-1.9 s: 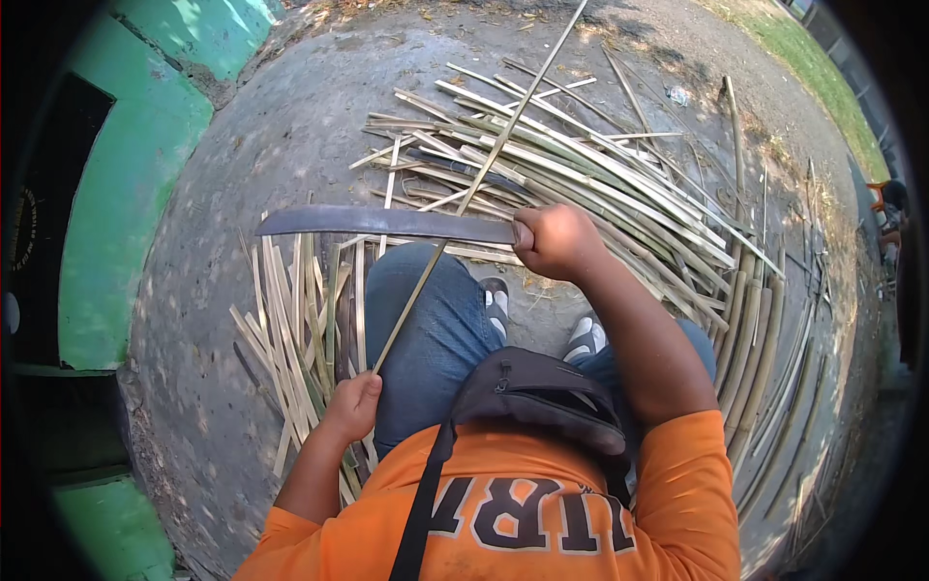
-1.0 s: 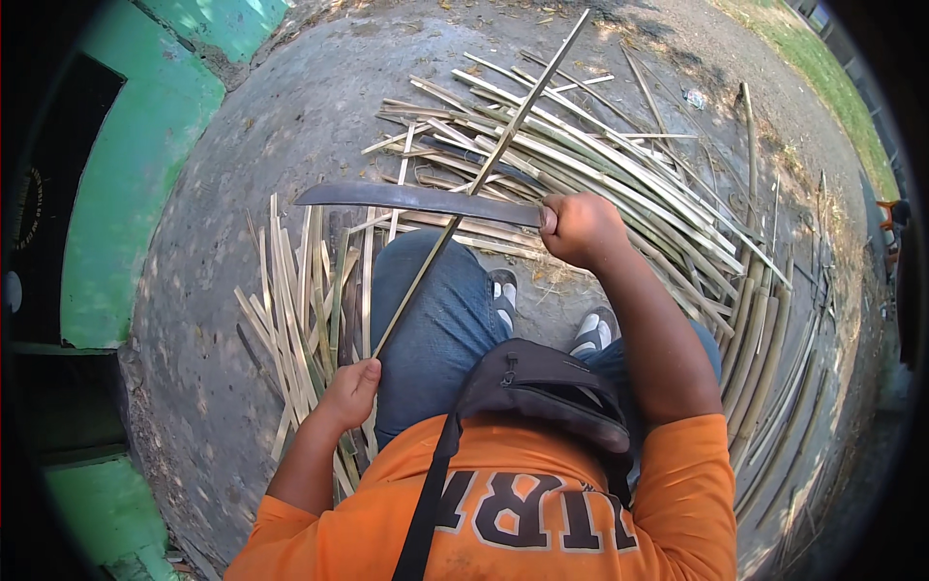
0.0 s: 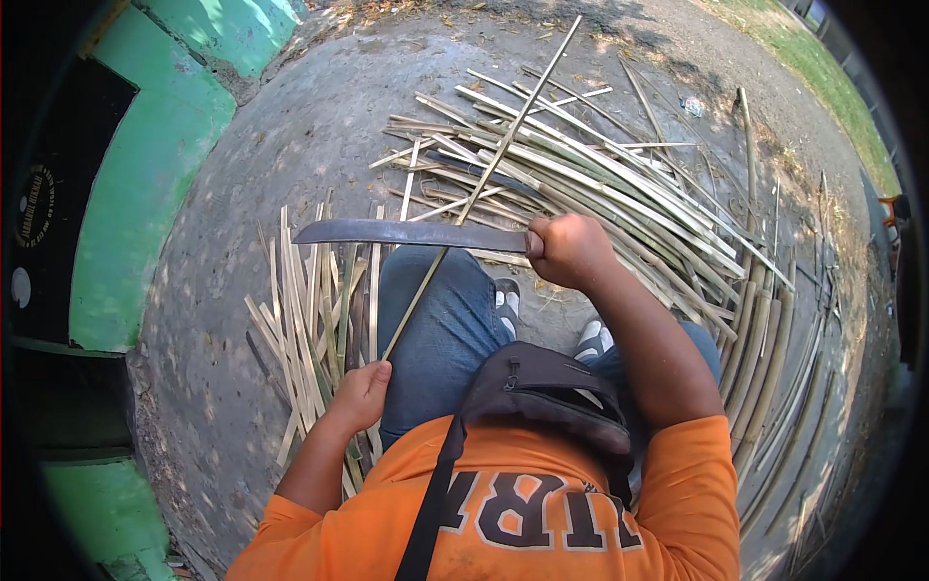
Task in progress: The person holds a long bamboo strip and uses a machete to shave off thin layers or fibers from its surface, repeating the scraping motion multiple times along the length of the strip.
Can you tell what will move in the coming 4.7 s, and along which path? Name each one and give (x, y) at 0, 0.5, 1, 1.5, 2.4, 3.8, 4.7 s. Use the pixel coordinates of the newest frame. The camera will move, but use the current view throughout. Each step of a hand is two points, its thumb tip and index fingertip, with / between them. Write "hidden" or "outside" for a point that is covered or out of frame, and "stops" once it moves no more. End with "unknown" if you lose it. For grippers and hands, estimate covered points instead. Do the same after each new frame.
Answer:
machete: (433, 234) (458, 170) (488, 139) (450, 206) (448, 224) (426, 264) (455, 196)
long bamboo strip: (478, 190) (480, 190) (479, 197) (486, 193) stops
left hand: (388, 360)/(385, 378) (387, 363)/(386, 381) (386, 361)/(384, 381) (398, 365)/(383, 379) (405, 369)/(384, 380) stops
right hand: (534, 242)/(542, 241) (554, 212)/(558, 215) (568, 199)/(574, 209) (554, 222)/(559, 226) (546, 222)/(558, 230) (530, 239)/(537, 239) (558, 222)/(564, 221)

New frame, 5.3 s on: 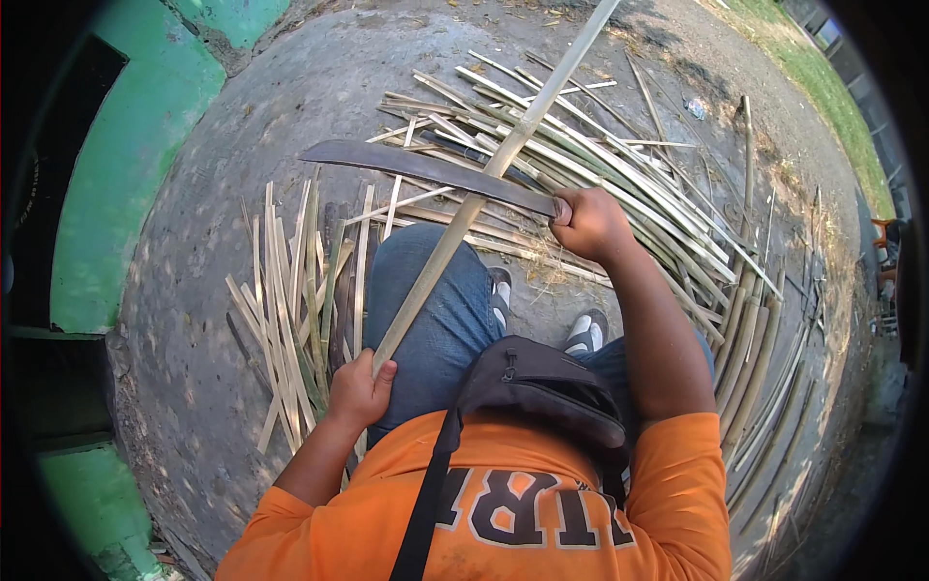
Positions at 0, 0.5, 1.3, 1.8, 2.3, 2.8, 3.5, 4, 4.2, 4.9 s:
machete: (451, 174) (470, 137) (441, 169) (441, 209) (415, 261) (425, 249) (423, 242) (427, 236) (408, 281) (431, 201)
right hand: (558, 209)/(563, 213) (569, 196)/(571, 200) (550, 218)/(556, 221) (548, 218)/(557, 221) (524, 253)/(531, 248) (530, 236)/(541, 234) (530, 241)/(539, 238) (536, 239)/(543, 237) (513, 262)/(521, 257) (531, 227)/(541, 228)

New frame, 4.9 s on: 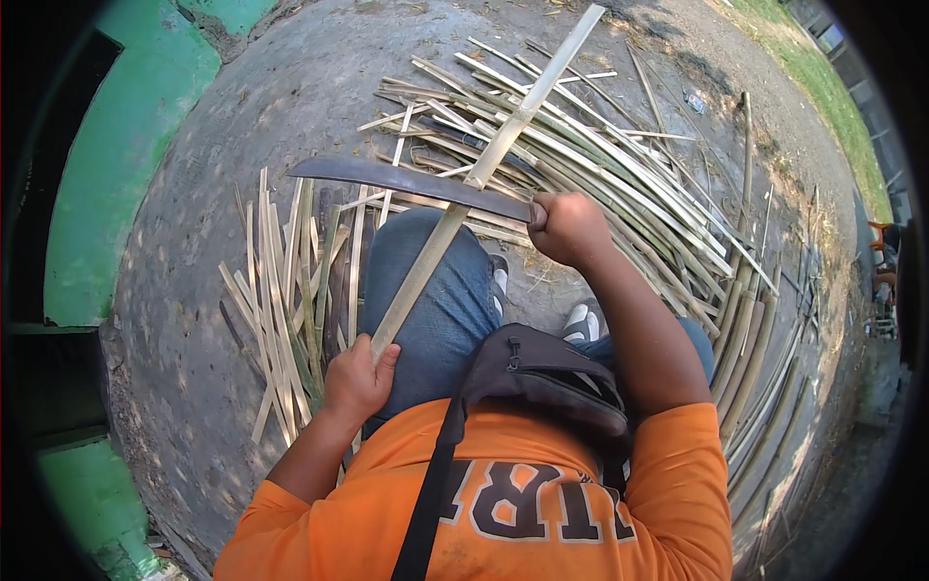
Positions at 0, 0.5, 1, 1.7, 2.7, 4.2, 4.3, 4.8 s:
machete: (433, 186) (442, 176) (449, 156) (467, 142) (433, 210) (508, 113) (496, 107) (487, 123)
long bamboo strip: (479, 177) (480, 167) (479, 166) (486, 166) (493, 161) stops
right hand: (534, 215)/(543, 216) (542, 214)/(548, 216) (544, 210)/(550, 214) (566, 194)/(570, 198) (550, 209)/(556, 210) (583, 179)/(585, 185) (576, 180)/(578, 186) (574, 179)/(579, 186)

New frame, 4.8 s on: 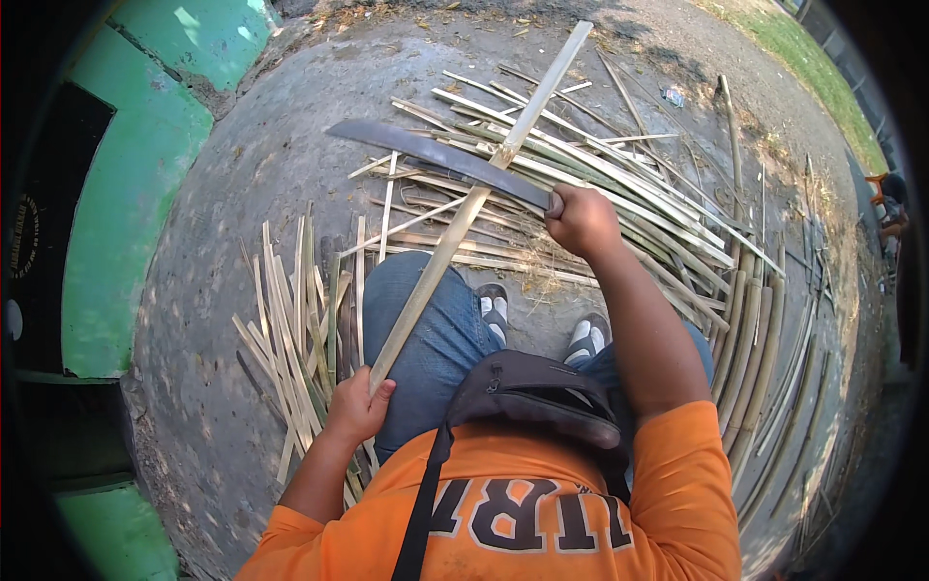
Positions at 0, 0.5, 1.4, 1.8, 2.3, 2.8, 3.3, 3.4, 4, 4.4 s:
machete: (459, 161) (422, 242) (507, 121) (423, 241) (500, 107) (450, 159) (460, 199) (462, 202) (467, 166) (502, 130)
long bamboo strip: (475, 202) (477, 199) (479, 201) (477, 195) (480, 192) (475, 190) (475, 225) (475, 226) (484, 209) (484, 217)
left hand: (395, 378)/(374, 384) (394, 377)/(374, 383) (391, 374)/(374, 381) (391, 377)/(373, 382) (390, 378)/(373, 385) (382, 403)/(373, 405) (376, 414)/(363, 411) (376, 414)/(363, 411) (385, 408)/(371, 412) (386, 410)/(368, 416)
right hand: (550, 203)/(557, 207) (526, 227)/(536, 227) (564, 191)/(570, 193) (528, 220)/(537, 221) (575, 183)/(578, 189) (569, 208)/(569, 203) (570, 220)/(572, 216) (573, 219)/(576, 217) (586, 200)/(589, 200) (602, 186)/(604, 193)

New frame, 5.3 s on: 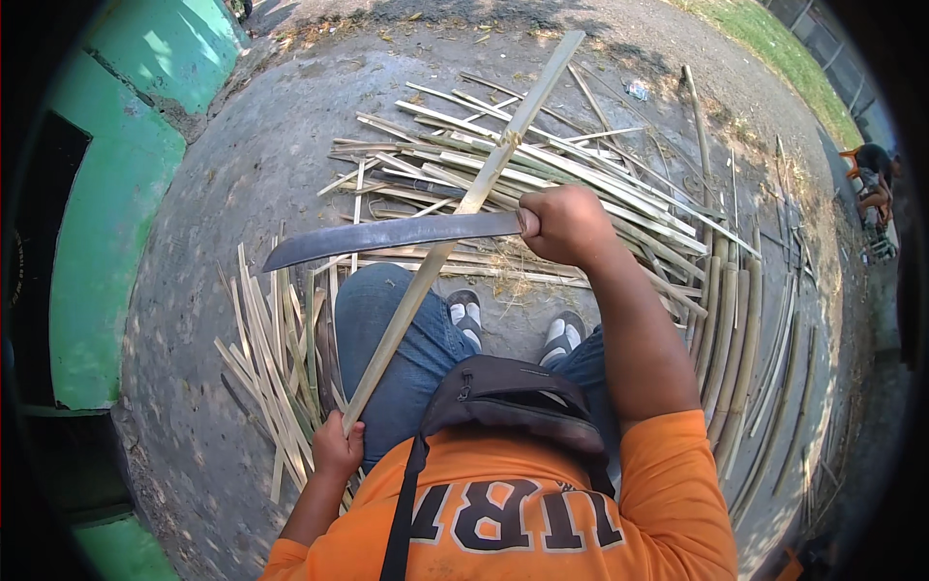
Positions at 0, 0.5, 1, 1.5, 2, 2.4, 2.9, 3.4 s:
machete: (415, 229) (416, 205) (459, 132) (487, 119) (434, 177) (427, 168) (517, 103) (448, 199)
right hand: (532, 213)/(538, 213) (536, 210)/(544, 211) (558, 184)/(565, 193) (573, 175)/(575, 185) (545, 193)/(552, 197) (545, 197)/(552, 201) (592, 170)/(596, 178) (552, 208)/(555, 211)

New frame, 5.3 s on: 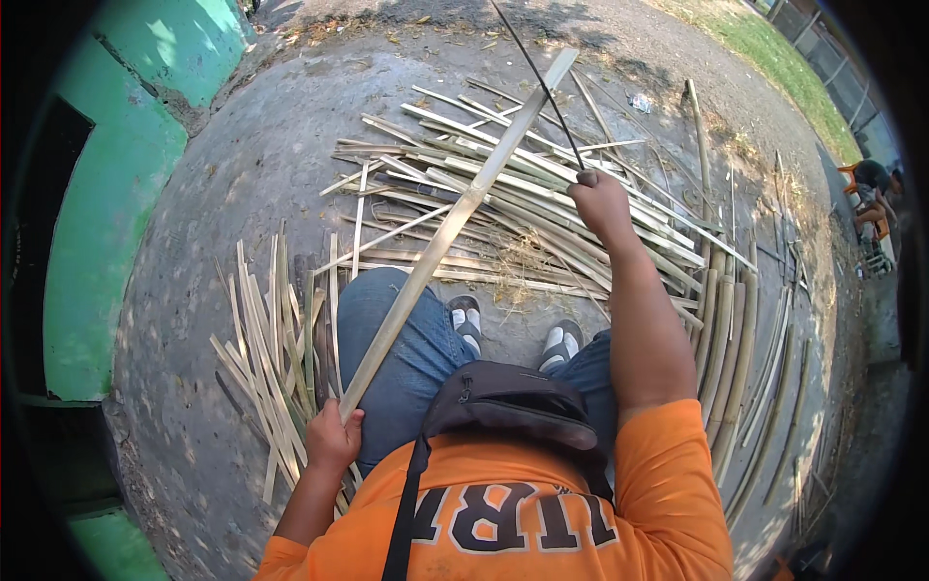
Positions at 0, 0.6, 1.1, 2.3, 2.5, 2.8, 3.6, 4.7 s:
machete: (547, 90) (607, 87) (586, 91) (400, 244) (390, 264) (391, 269) (404, 249) (438, 205)
long bamboo strip: (450, 229) (431, 209) (393, 254) (414, 221) (462, 225) (466, 241) (456, 239) (451, 241)
left hand: (363, 406)/(344, 409) (352, 406)/(346, 411) (354, 419)/(364, 441) (369, 391)/(357, 405) (377, 404)/(363, 415) (381, 405)/(367, 413) stops
right hand: (576, 184)/(578, 187) (584, 172)/(591, 189) (578, 173)/(583, 182) (502, 253)/(509, 252) (501, 254)/(510, 256) (499, 257)/(506, 260) (509, 244)/(515, 248) (534, 232)/(538, 236)

